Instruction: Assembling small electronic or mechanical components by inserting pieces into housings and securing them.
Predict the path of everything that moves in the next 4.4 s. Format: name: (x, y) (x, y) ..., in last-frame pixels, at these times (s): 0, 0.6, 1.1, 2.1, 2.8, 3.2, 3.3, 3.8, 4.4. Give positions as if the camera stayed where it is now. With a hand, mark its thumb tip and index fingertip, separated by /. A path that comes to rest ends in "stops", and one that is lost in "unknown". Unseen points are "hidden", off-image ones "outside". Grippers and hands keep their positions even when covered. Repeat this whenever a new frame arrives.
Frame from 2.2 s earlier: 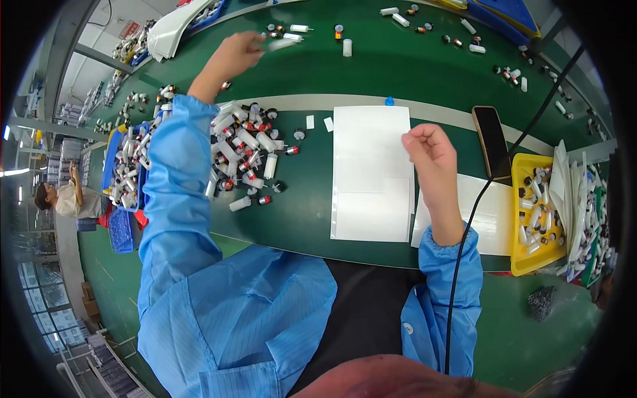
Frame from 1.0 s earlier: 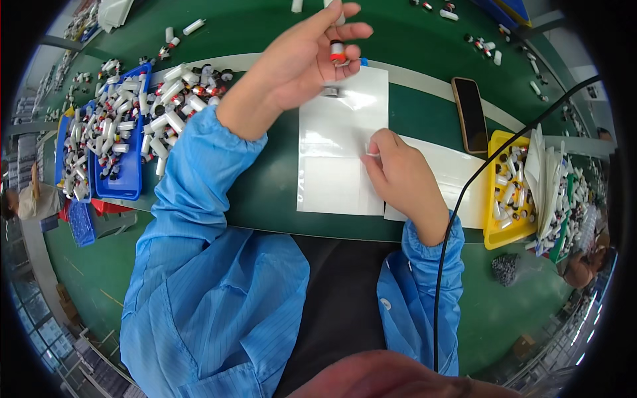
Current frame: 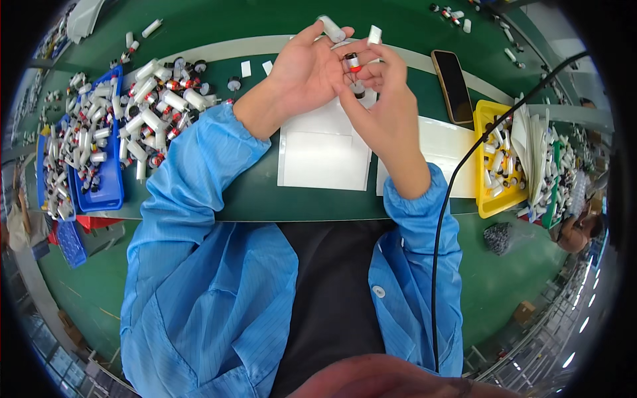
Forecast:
white cylinder with wired battery and cap: (346, 52) (349, 44) (352, 42) (335, 51) (333, 50) (336, 59) (340, 65) outside hidden
small white sticker: (374, 35) (394, 44) (368, 66) (366, 59) (366, 59) (362, 68) hidden hidden hidden
left hand: (323, 23)/(354, 36) (356, 57)/(366, 36) (356, 62)/(367, 46) (356, 62)/(366, 49) (355, 61)/(368, 49) (364, 72)/(377, 58) (368, 79)/(383, 58) outside outside
right hand: (349, 84)/(377, 52) (377, 70)/(396, 53) (383, 70)/(378, 65) (369, 72)/(376, 66) (366, 78)/(369, 76) (371, 73)/(369, 79) (376, 68)/(367, 71) (348, 105)/(362, 110) (354, 140)/(352, 128)

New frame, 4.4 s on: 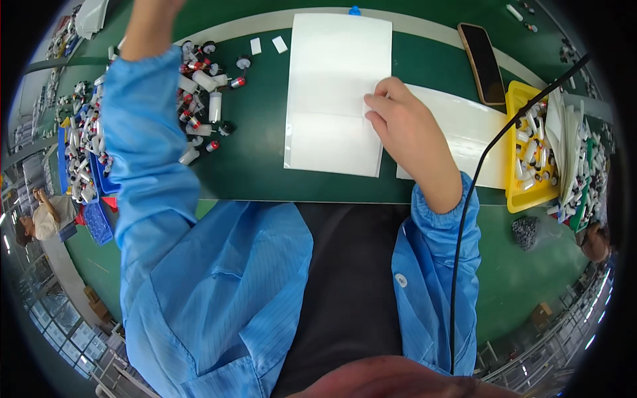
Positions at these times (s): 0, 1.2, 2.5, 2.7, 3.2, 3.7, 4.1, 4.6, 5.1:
white cylinder with wired battery and cap: hidden (393, 2) (386, 14) (388, 21) (391, 17) (388, 18) outside outside outside
small white sticker: hidden (416, 17) (408, 37) (401, 45) (400, 38) hidden hidden hidden hidden
right hand: (375, 116)/(373, 103) (388, 49)/(419, 30) (427, 42)/(418, 39) (417, 43)/(409, 43) (410, 41)/(407, 38) (423, 46)/(422, 33) (386, 51)/(395, 53) (368, 60)/(376, 62) (386, 118)/(380, 104)

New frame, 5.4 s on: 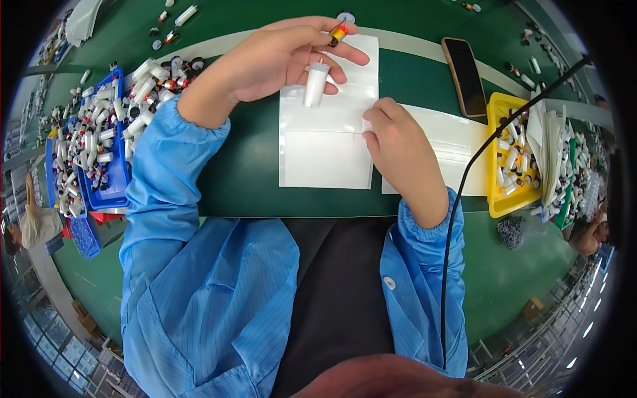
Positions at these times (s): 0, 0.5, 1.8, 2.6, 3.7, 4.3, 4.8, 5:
white cylinder with yellow-banded battery and cap: (322, 68) (320, 73) outside stops
white cylinder with wired battery and cap: hidden hidden (348, 56) (340, 25) (336, 30) (341, 38) (344, 50) (334, 61)
small white sticker: hidden (375, 125) (415, 65) (395, 36) (393, 39) (365, 54) hidden hidden
left hand: (334, 33)/(358, 31) (335, 61)/(346, 35) (359, 47)/(378, 54) (358, 52)/(368, 22) (357, 48)/(368, 31) (359, 59)/(371, 42) (365, 69)/(381, 50) (326, 42)/(339, 17)
right hand: (374, 132)/(374, 123) (384, 129)/(391, 122) (400, 96)/(419, 72) (369, 65)/(402, 48) (387, 59)/(401, 46) (377, 58)/(380, 51) (383, 60)/(381, 46) (385, 61)/(386, 55)

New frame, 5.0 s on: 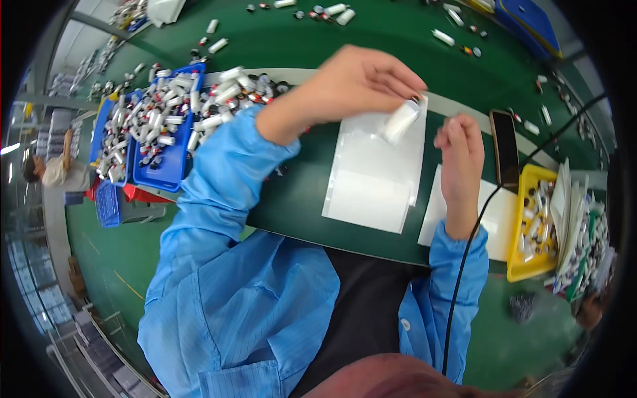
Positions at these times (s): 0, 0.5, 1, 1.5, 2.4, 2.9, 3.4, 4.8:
white cylinder with wired battery and cap: hidden hidden hidden (373, 65) (395, 81) (419, 92) (415, 84) (412, 116)
small white sticker: hidden hidden hidden hidden (351, 192) (425, 99) (451, 103) hidden
left hand: (400, 101)/(412, 81) (261, 9)/(257, 5) outside (364, 37)/(389, 52) (392, 66)/(416, 67) (407, 76)/(434, 86) (416, 99)/(423, 75) (424, 132)/(440, 118)
right hand: (442, 125)/(443, 120) (407, 141)/(410, 135) (364, 187)/(364, 177) (355, 193)/(357, 186) (355, 197)/(357, 181) (407, 125)/(436, 108) (422, 122)/(452, 106) (436, 125)/(441, 96)

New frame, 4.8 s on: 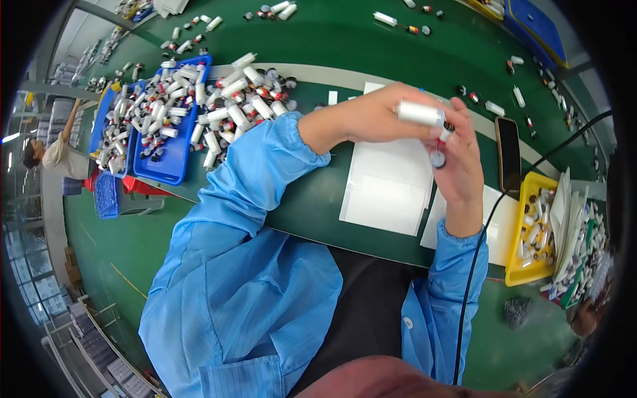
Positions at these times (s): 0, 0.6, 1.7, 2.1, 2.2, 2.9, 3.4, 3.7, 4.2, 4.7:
white cylinder with wired battery and cap: (430, 119) hidden (288, 30) stops
white cylinder with wired battery and cap: hidden hidden (419, 86) (453, 107) (455, 107) (460, 108) (439, 91) (443, 107) (442, 112) (440, 116)
small white sticker: hidden hidden (368, 192) (470, 98) (475, 99) (472, 99) (461, 102) (442, 112) (434, 115) (441, 116)
left hand: (437, 135)/(452, 123) (285, 13)/(274, 9) (403, 53)/(435, 68) (422, 93)/(454, 92) (425, 100)/(454, 93) (441, 110)/(449, 81) (433, 95)/(442, 79) (434, 108)/(447, 99) (433, 115)/(444, 107) (441, 114)/(446, 108)
right hand: (447, 129)/(452, 101) (433, 132)/(431, 122) (368, 200)/(377, 185) (437, 121)/(468, 108) (438, 122)/(469, 109) (433, 122)/(469, 107) (447, 122)/(466, 110) (456, 120)/(455, 111) (447, 118)/(446, 113) (446, 120)/(450, 113)

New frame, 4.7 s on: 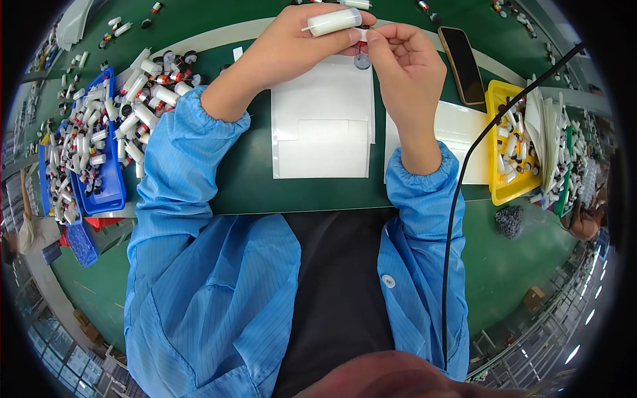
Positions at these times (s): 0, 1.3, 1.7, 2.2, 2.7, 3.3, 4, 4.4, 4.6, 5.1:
white cylinder with wired battery and cap: (342, 24) (161, 4) stops
white cylinder with wired battery and cap: hidden hidden hidden outside (319, 16) (321, 14) outside (341, 2) (343, 7) (336, 10)
small white sticker: hidden hidden hidden hidden hidden (361, 24) (394, 27) (387, 27) stops
left hand: (361, 32)/(368, 24) (111, 40)/(111, 35) unknown
right hand: (371, 37)/(374, 29) (347, 57)/(347, 54) (315, 139)/(311, 131) (318, 141)/(312, 131) (314, 144)/(313, 130) (337, 71)/(367, 43) (364, 51)/(399, 33) (361, 48)/(391, 33) stops

